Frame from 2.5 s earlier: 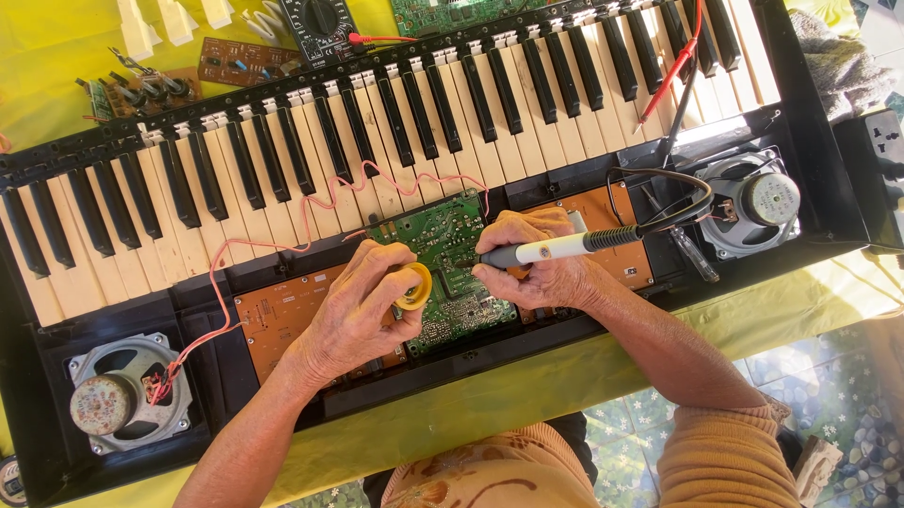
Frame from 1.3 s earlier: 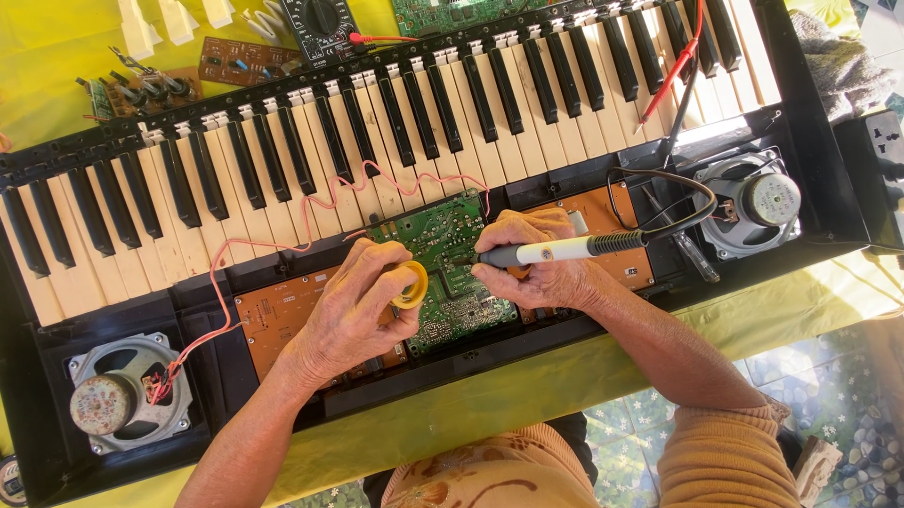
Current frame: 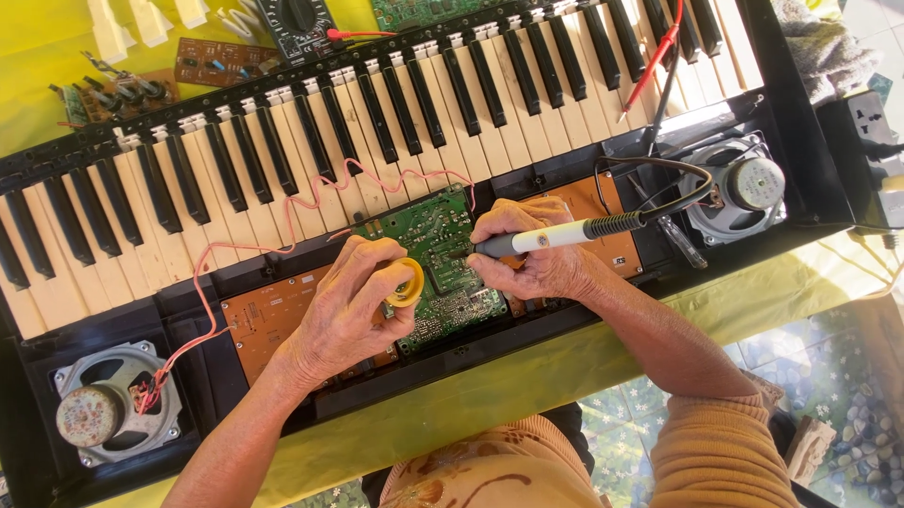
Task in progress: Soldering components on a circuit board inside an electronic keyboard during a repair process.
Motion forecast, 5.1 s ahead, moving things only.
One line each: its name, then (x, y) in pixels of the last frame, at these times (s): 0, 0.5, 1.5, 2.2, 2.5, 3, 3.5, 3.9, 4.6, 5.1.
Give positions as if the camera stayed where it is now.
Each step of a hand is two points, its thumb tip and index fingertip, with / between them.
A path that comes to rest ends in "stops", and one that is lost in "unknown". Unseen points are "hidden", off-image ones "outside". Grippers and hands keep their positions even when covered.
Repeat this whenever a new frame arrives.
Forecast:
left hand: (400, 286)/(410, 278) (410, 278)/(424, 272) stops
right hand: (464, 250)/(471, 238) (473, 242)/(477, 235) (485, 243)/(489, 246) (482, 243)/(485, 240) (480, 246)/(483, 238) stops

